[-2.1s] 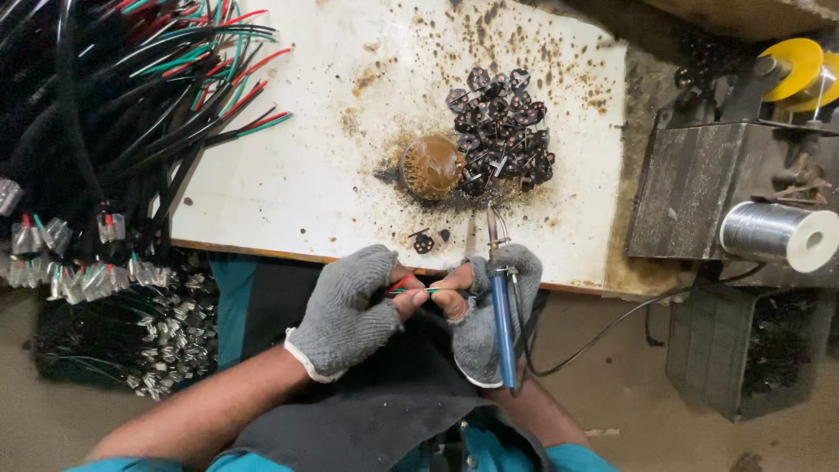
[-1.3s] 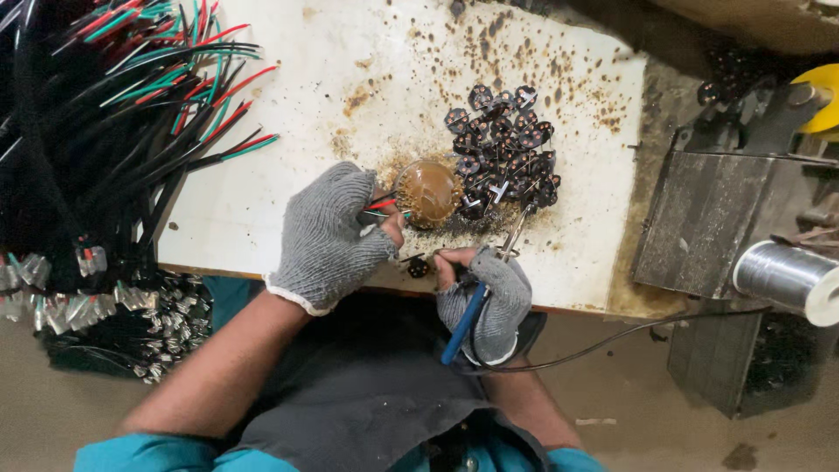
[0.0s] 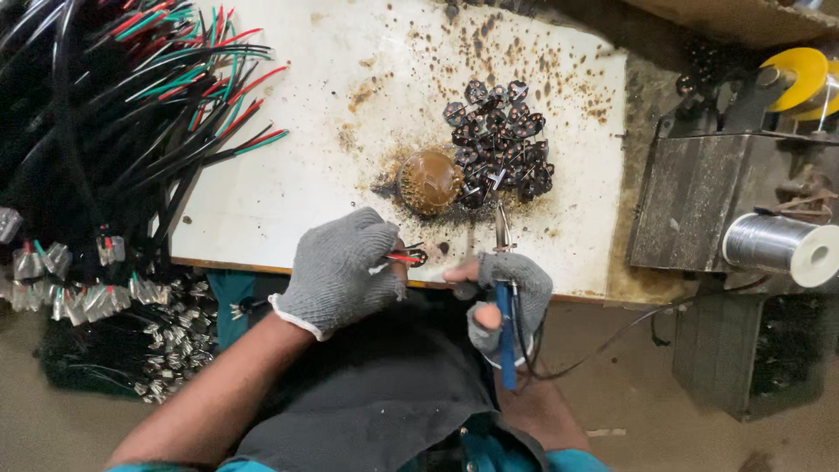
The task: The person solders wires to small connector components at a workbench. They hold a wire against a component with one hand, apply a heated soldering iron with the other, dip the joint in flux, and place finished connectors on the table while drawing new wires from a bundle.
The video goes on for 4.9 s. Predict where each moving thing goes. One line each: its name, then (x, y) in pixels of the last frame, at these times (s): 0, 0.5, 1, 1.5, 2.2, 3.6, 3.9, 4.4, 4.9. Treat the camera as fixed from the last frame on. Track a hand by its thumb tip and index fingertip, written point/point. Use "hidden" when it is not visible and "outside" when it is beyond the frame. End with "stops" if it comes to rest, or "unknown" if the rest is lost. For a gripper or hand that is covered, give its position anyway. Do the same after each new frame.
blue-handled soldering iron: (503, 295) (482, 330) (469, 334) (462, 337) (470, 331) (479, 322) (483, 329) (481, 330) (484, 320)
black cable with red and green wires: (393, 257) (401, 269) (407, 272) (408, 273) (407, 271) (405, 265) stops
left hand: (398, 264)/(390, 254) (402, 284)/(393, 266) (405, 281)/(394, 265) (410, 285)/(396, 265) (407, 285)/(396, 264) (407, 278)/(397, 260) (406, 275)/(400, 258) stops
right hand: (458, 309)/(464, 267) (460, 339)/(458, 300) (449, 318)/(444, 302) (440, 324)/(438, 307) (453, 322)/(449, 304) (453, 309)/(460, 294) (462, 310)/(466, 295) (456, 314)/(461, 298) (457, 306)/(477, 280)

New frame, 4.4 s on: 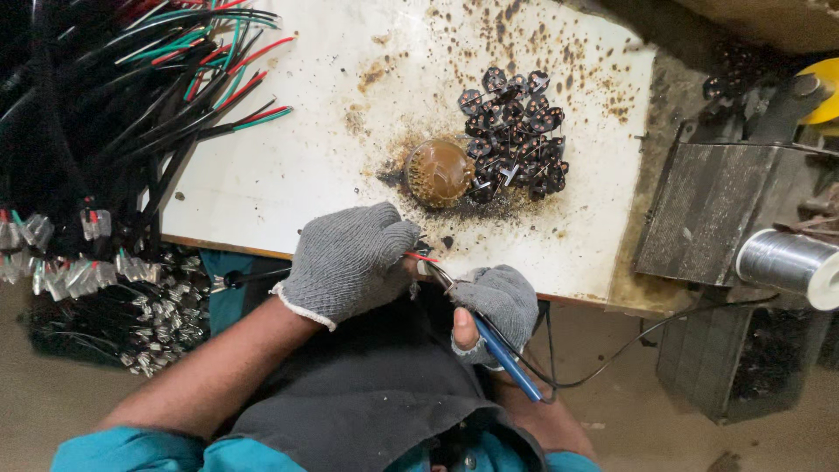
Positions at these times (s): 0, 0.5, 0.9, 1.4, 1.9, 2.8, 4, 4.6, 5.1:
blue-handled soldering iron: (481, 328) (486, 319) (494, 289) (466, 299) (472, 290) (494, 288) (508, 295) (494, 280) (495, 272)
black cable with red and green wires: (410, 256) (410, 253) (411, 254) (412, 259) (413, 258) (416, 267) (365, 217) (369, 181) (370, 174)
small round black connector: (421, 249) (421, 249) (421, 249) (425, 253) (425, 256) hidden (380, 174) (386, 133) (389, 130)
left hand: (413, 266)/(402, 246) (409, 260)/(404, 244) (408, 263)/(400, 247) (410, 275)/(403, 252) (409, 272)/(405, 251) (402, 282)/(401, 266) (397, 234)/(380, 231) (399, 193)/(380, 187) (400, 182)/(383, 177)
right hand: (457, 311)/(463, 294) (459, 303)/(481, 278) (466, 263)/(479, 243) (437, 269)/(436, 254) (436, 269)/(434, 246) (431, 273)/(441, 271) (450, 261)/(464, 268) (449, 246)/(454, 243) (448, 242)/(476, 243)

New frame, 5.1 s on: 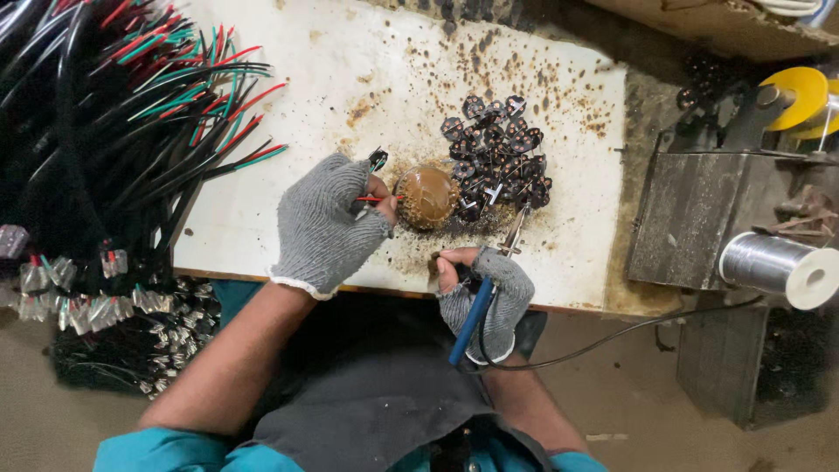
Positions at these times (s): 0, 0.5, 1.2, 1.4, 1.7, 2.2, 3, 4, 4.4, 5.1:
blue-handled soldering iron: (488, 286) (488, 287) (488, 291) (493, 299) (489, 309) (463, 294) (457, 298) (451, 345) stops
black cable with red and green wires: (363, 199) (355, 192) (334, 218) (359, 287) (393, 302) (395, 276) (398, 266) stops
small round black connector: (378, 159) (374, 154) (357, 167) (404, 262) (435, 286) (414, 268) stops
left hand: (393, 205)/(376, 201) (389, 200)/(375, 195) (385, 224)/(365, 223) (386, 308)/(374, 304) (417, 321)/(406, 319) (397, 293)/(389, 279) (393, 283)/(389, 273) (407, 282)/(396, 274) (402, 282)/(397, 272) (403, 288)/(398, 268)
right hand: (441, 259)/(467, 259) (445, 259)/(450, 254) (437, 264)/(459, 256) (424, 291)/(452, 260) (421, 297)/(438, 273) (418, 283)/(422, 252) (416, 283)/(422, 260) (434, 331)/(430, 315) stops

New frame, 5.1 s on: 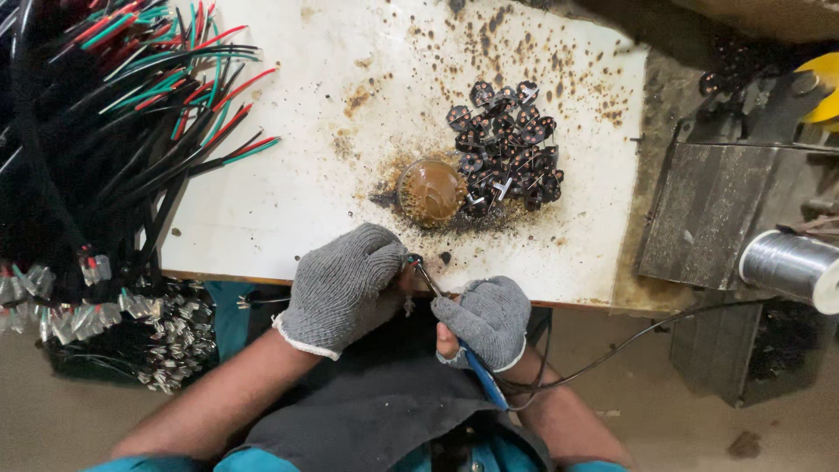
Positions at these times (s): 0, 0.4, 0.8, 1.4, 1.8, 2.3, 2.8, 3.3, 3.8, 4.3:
blue-handled soldering iron: (460, 338) (463, 338) (505, 319) (538, 222) (532, 268) (507, 287) (483, 284) (471, 259) (464, 269) (465, 295)
small round black connector: hidden hidden hidden (478, 204) (485, 242) (453, 254) hidden hidden hidden (439, 244)
left hand: (404, 282)/(399, 262) (403, 281)/(399, 262) (407, 269)/(393, 266) (408, 263)/(392, 264) stops
right hand: (442, 322)/(435, 308) (441, 324)/(436, 306) (481, 319)/(481, 285) (488, 197)/(542, 176) (494, 244)/(518, 238) (471, 268)/(464, 254) (447, 279)/(450, 265) (442, 245)/(450, 236) (439, 253)/(450, 243) (439, 264)/(438, 253)

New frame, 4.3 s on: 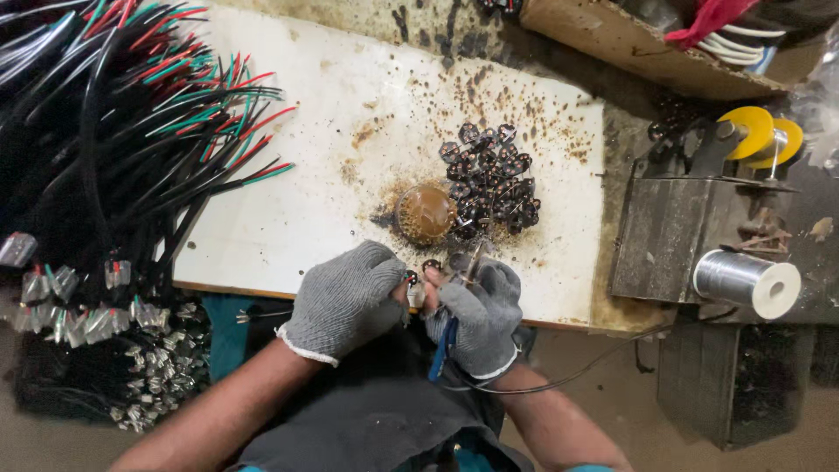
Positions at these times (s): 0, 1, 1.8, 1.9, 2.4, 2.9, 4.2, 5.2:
blue-handled soldering iron: (455, 315) (466, 333) (469, 302) (464, 304) (505, 327) (510, 347) (494, 330) (509, 311)
black cable with red and green wires: (401, 281) (337, 299) outside stops
small round black connector: (410, 277) (400, 274) (484, 9) (484, 9) (484, 9) hidden hidden hidden
small round black connector: (431, 267) (436, 264) (425, 282) stops
black cable with red and green wires: (89, 151) (89, 151) (89, 151) (88, 117) (313, 294) (377, 333) (406, 321) (370, 270)
left hand: (401, 283)/(390, 285) (307, 316)/(314, 287) (268, 241)/(259, 233) (156, 197)/(128, 192) (300, 306)/(291, 290) (341, 362)/(339, 336) (408, 339)/(405, 327) (384, 274)/(372, 269)
right hand: (431, 286)/(430, 276) (438, 302)/(437, 285) (421, 292)/(441, 281) (416, 292)/(439, 281) (436, 315)/(455, 283) (439, 331)/(449, 326) (435, 328)/(473, 308) (448, 296)/(499, 287)

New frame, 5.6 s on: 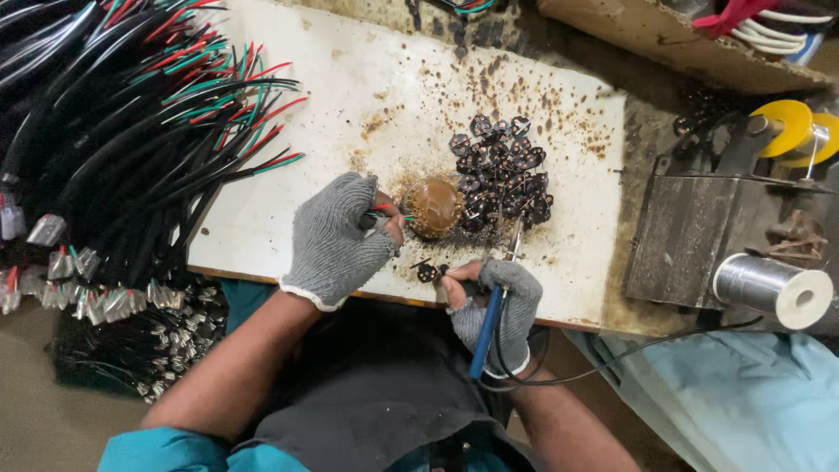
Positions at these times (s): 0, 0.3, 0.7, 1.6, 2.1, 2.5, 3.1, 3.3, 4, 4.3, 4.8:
blue-handled soldering iron: (497, 296) (485, 299) (476, 303) (504, 316) (472, 349) (466, 351) (460, 356) (464, 353) (462, 358) (462, 356) (481, 323)
black cable with red and green wires: (378, 210) (379, 211) (381, 211) (405, 279) (413, 281) stops
left hand: (398, 224)/(385, 219) (398, 221)/(381, 216) (398, 222)/(383, 216) (406, 283)/(405, 277) (408, 290)/(405, 280) (407, 294)/(403, 281) (409, 294)/(406, 283) (410, 293)/(403, 280) (410, 294)/(406, 282) (411, 293)/(402, 281) (411, 286)/(402, 277)
right hand: (446, 278)/(468, 273) (438, 283)/(446, 278) (439, 278)/(449, 277) (458, 331)/(471, 292) (446, 334)/(454, 321) (446, 331)/(446, 313) (439, 343)/(439, 322) (445, 339)/(445, 316) (442, 342)/(438, 325) (441, 342)/(439, 323) (452, 309)/(466, 294)

